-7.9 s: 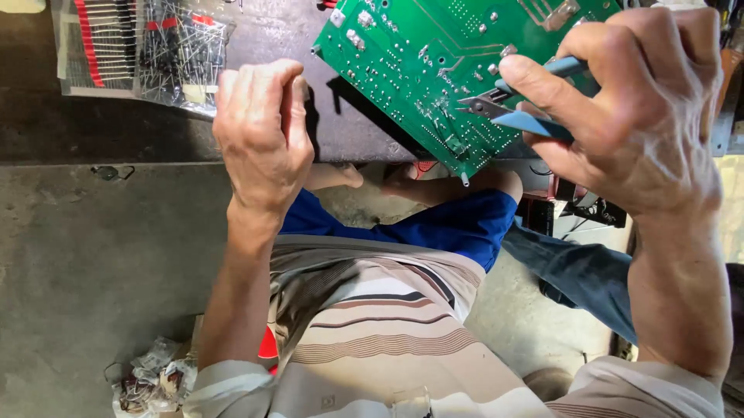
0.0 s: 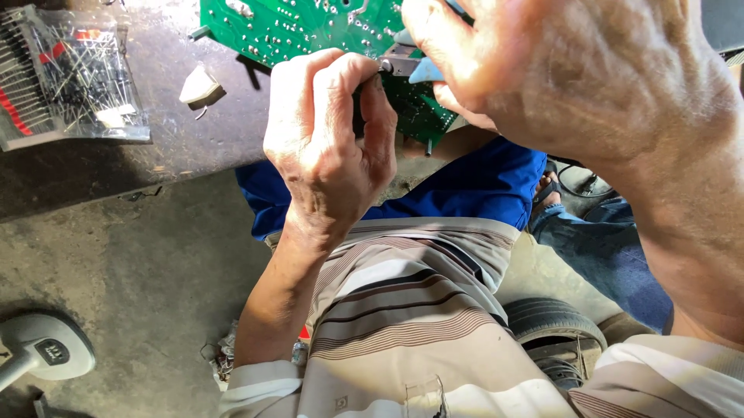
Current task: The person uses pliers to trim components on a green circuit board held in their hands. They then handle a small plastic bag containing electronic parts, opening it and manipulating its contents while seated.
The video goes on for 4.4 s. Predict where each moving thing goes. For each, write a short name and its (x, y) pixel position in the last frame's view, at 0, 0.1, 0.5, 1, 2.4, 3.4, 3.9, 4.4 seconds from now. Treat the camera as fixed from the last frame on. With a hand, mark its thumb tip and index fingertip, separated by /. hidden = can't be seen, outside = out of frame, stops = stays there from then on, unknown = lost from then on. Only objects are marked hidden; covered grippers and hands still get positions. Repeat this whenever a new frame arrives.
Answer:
green circuit board: (349, 17) (349, 17) (349, 17) (349, 17) (385, 10) (385, 5) outside outside
blue-handled cutting pliers: hidden (424, 62) (415, 66) (493, 32) (550, 92) (556, 88) (624, 38) (641, 18)
left hand: (366, 76)/(369, 62) (367, 77)/(369, 63) (372, 79)/(369, 64) (367, 77)/(374, 64) (376, 83)/(372, 68) (357, 113)/(326, 86) (339, 128)/(334, 71) (365, 53)/(371, 54)

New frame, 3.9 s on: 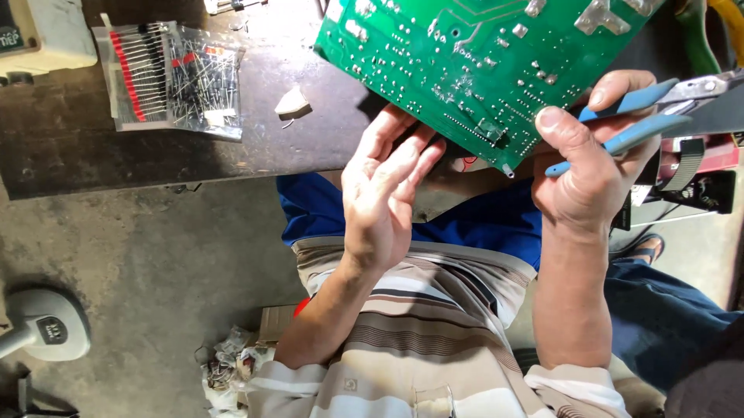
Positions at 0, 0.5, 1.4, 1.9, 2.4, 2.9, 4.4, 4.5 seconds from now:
green circuit board: (488, 41) (496, 33) (497, 38) (498, 36) (504, 38) (503, 40) (491, 47) (491, 46)
blue-handled cutting pliers: (653, 109) (668, 96) (672, 94) (595, 118) (551, 52) (578, 71) (555, 50) (564, 48)
left hand: (411, 148)/(408, 103) (442, 93)/(445, 95) (451, 102)/(445, 100) (454, 101)/(445, 97) (452, 99)/(448, 96) (452, 98)/(439, 88) (441, 91)/(433, 84) (439, 90)/(431, 78)
right hand: (545, 121)/(595, 117) (554, 118)/(616, 107) (562, 116)/(615, 102) (533, 79)/(575, 78) (495, 72)/(549, 57) (527, 61)/(565, 59) (510, 82)/(536, 51) (514, 82)/(545, 59)

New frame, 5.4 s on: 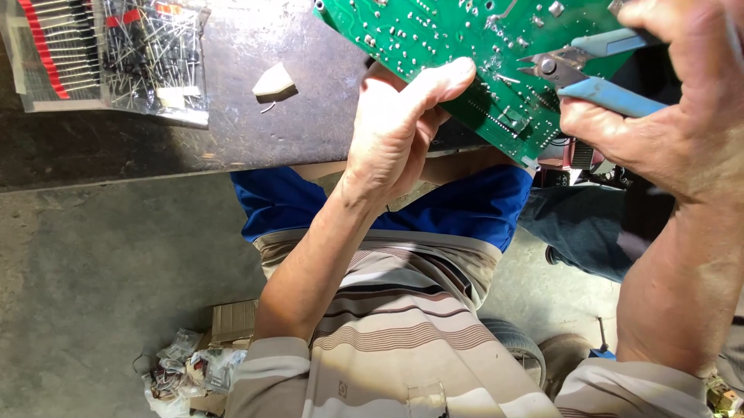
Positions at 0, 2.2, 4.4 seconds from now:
green circuit board: (500, 26) (502, 46) (504, 46)
blue-handled cutting pliers: (591, 70) (553, 85) (560, 78)
right hand: (572, 89)/(629, 14) (536, 99)/(596, 43) (534, 109)/(558, 47)

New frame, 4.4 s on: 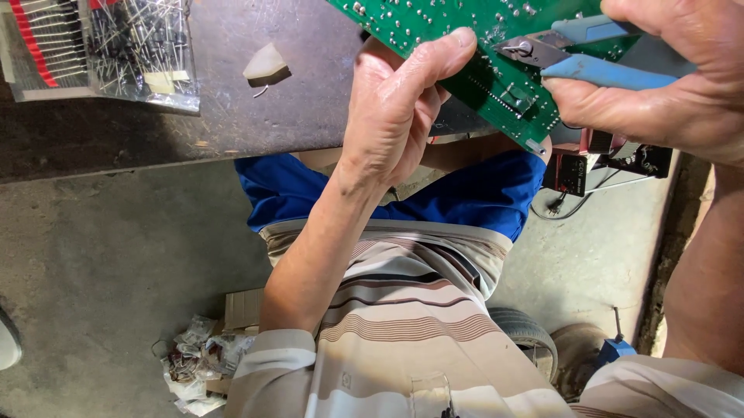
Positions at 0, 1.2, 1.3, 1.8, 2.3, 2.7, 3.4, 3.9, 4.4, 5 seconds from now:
green circuit board: (506, 17) (502, 3) (503, 1) outside outside outside outside outside stops
blue-handled cutting pliers: (572, 53) (640, 18) (644, 16) (701, 60) (665, 80) (730, 91) (574, 61) (559, 65) (557, 61) (562, 59)
left hand: (465, 46)/(460, 44) (464, 48)/(460, 33) (467, 49)/(458, 23) (458, 50)/(423, 31) (443, 53)/outside (465, 57)/(395, 84) (464, 100)/(458, 42) (465, 99)/(460, 44) stops

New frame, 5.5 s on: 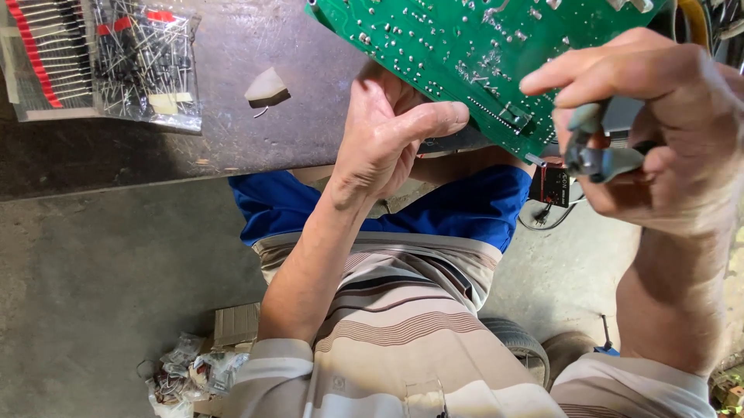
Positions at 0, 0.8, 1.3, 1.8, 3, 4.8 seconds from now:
blue-handled cutting pliers: (599, 145) (546, 143) (550, 151) (581, 66) (596, 65) (592, 85)
right hand: (643, 157)/(559, 108) (494, 118)/(521, 101) (492, 121)/(526, 106) (590, 63)/(614, 2) (574, 56)/(588, 7) (580, 100)/(624, 21)

